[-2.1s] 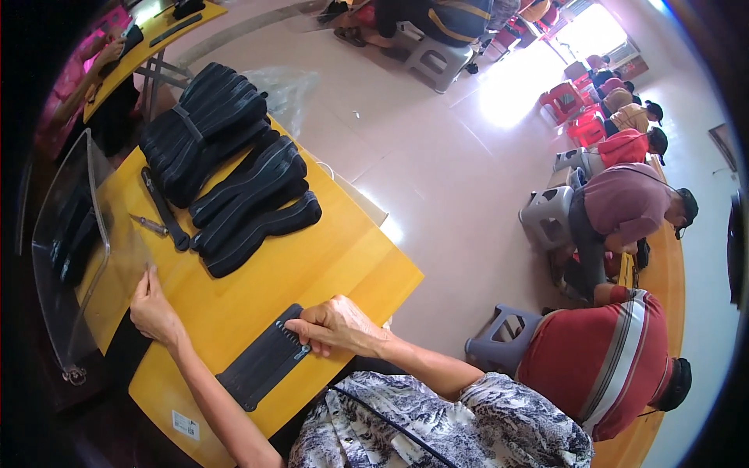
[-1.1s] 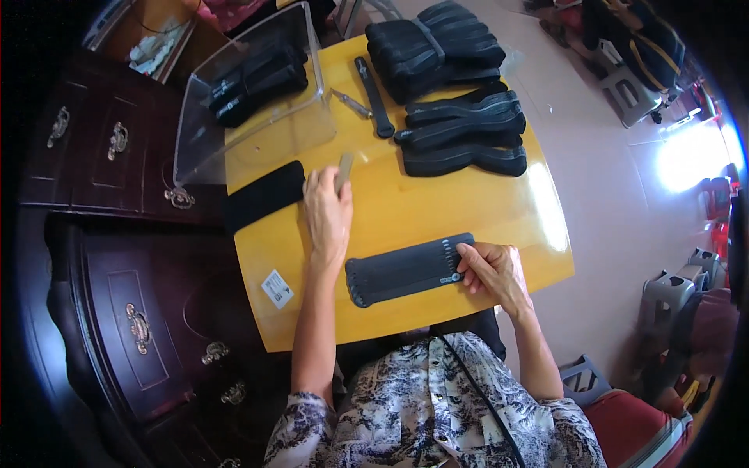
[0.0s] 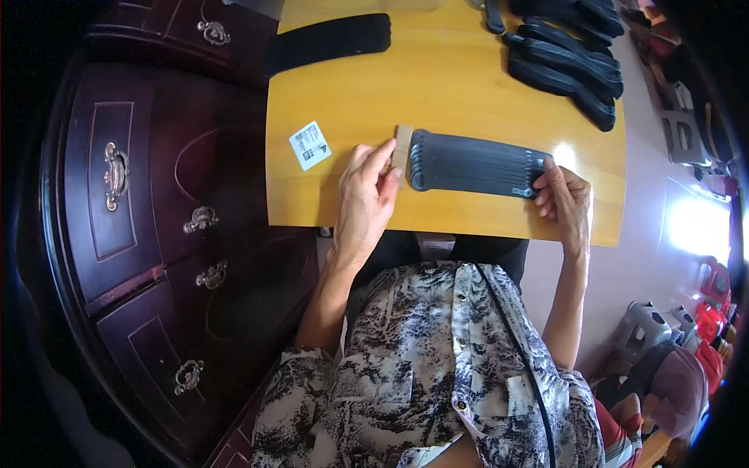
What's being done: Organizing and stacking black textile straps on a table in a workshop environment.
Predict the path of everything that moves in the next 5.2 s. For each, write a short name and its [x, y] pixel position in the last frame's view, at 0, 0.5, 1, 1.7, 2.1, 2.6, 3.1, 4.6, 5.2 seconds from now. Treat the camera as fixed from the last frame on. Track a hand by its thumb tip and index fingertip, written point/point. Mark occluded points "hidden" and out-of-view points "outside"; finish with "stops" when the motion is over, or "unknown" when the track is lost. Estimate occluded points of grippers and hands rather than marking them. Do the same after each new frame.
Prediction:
small flat tan strip: [401, 152] [405, 155] [400, 155] [440, 19] stops
left hand: [396, 173]/[393, 143] [401, 171]/[398, 140] [396, 173]/[395, 143] [421, 35]/[440, 21] [453, 216]/[469, 157] [450, 185]/[457, 131] [437, 150]/[431, 110] [488, 179]/[496, 136] [497, 189]/[504, 142]
right hand: [549, 160]/[538, 186] [551, 159]/[541, 185] [549, 158]/[538, 185] [538, 167]/[528, 194] [505, 200]/[512, 195] [452, 169]/[464, 126] [444, 176]/[447, 131] [493, 171]/[502, 132] [502, 172]/[514, 132]

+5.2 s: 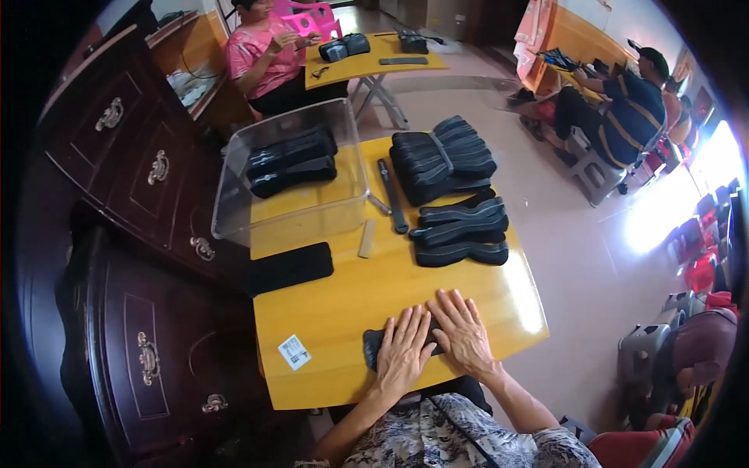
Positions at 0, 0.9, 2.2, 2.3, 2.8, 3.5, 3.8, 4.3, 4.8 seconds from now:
left hand: [433, 346]/[427, 314] [449, 350]/[445, 314] unknown
right hand: [433, 334]/[432, 302] [464, 339]/[456, 307] [458, 337]/[466, 311] [457, 337]/[466, 311] [457, 339]/[465, 317] [452, 328]/[467, 324] [456, 327]/[464, 325] [458, 337]/[467, 335] [443, 359]/[452, 352]

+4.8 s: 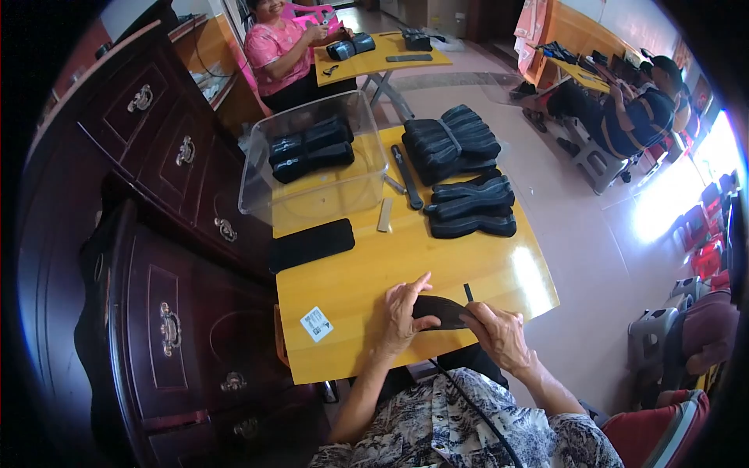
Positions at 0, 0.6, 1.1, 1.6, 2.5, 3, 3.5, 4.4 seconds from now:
fanned set of black straps: [438, 311] [398, 323] [396, 329] stops
left hand: [441, 316]/[425, 274] [407, 319]/[414, 302] [405, 312]/[415, 296] [403, 315]/[412, 299] [400, 313]/[410, 308] stops
right hand: [464, 320]/[472, 314] [405, 353]/[406, 349] [393, 365]/[395, 361] [391, 366]/[391, 360] [381, 369]/[384, 365] [377, 369]/[389, 366] unknown

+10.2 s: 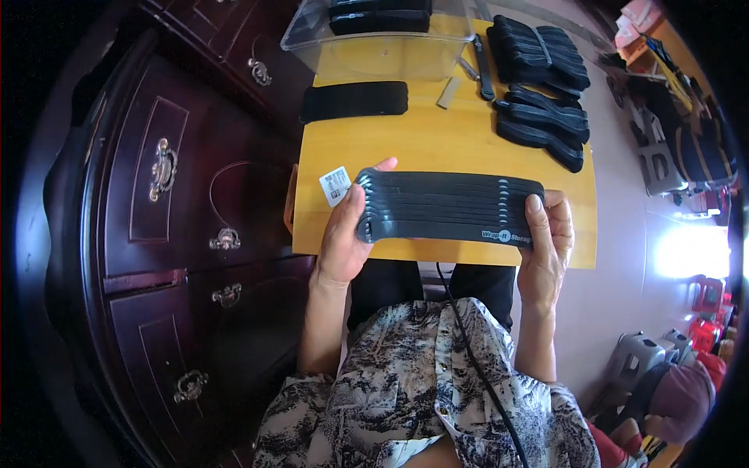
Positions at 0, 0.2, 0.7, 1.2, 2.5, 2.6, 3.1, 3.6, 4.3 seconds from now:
fanned set of black straps: [449, 208] [439, 209] [415, 191] [385, 150] [364, 104] [363, 106] [361, 103] [359, 107] [350, 110]
left hand: [349, 181]/[387, 164] [343, 193]/[368, 181] [342, 187]/[357, 186] [316, 144]/[328, 152] [315, 100]/[310, 106] [315, 100]/[309, 106] [312, 96]/[307, 104] [314, 101]/[307, 103] [293, 103]/[295, 106]
right hand: [535, 200]/[532, 204] [520, 209]/[511, 210] [481, 179]/[471, 182] [446, 135]/[438, 145] [403, 90]/[420, 111] [402, 91]/[420, 111] [402, 87]/[418, 108] [399, 94]/[425, 105] [430, 116]/[443, 119]

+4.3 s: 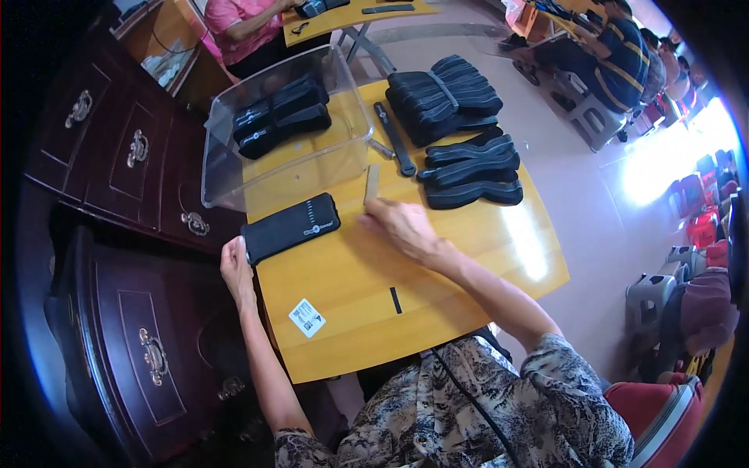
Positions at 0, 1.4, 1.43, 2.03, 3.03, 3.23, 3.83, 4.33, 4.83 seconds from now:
wavy bundle of black straps: [475, 193] [482, 205] [481, 206] [489, 262] [526, 275] [496, 282] [408, 329] [383, 342] [397, 324]
left hand: [237, 241]/[241, 241] [489, 193]/[494, 144] [489, 193]/[494, 144] [491, 185]/[496, 144] [515, 264]/[517, 236] [514, 301]/[503, 261] [413, 338]/[416, 317] [384, 354]/[385, 332] [375, 343]/[365, 304]
right hand: [363, 219]/[376, 216] [498, 217]/[511, 196] [497, 218]/[510, 197] [514, 287]/[518, 268] [542, 314]/[550, 299] [522, 312]/[532, 292] [448, 361]/[444, 335] [421, 373]/[426, 350] [442, 353]/[438, 334]

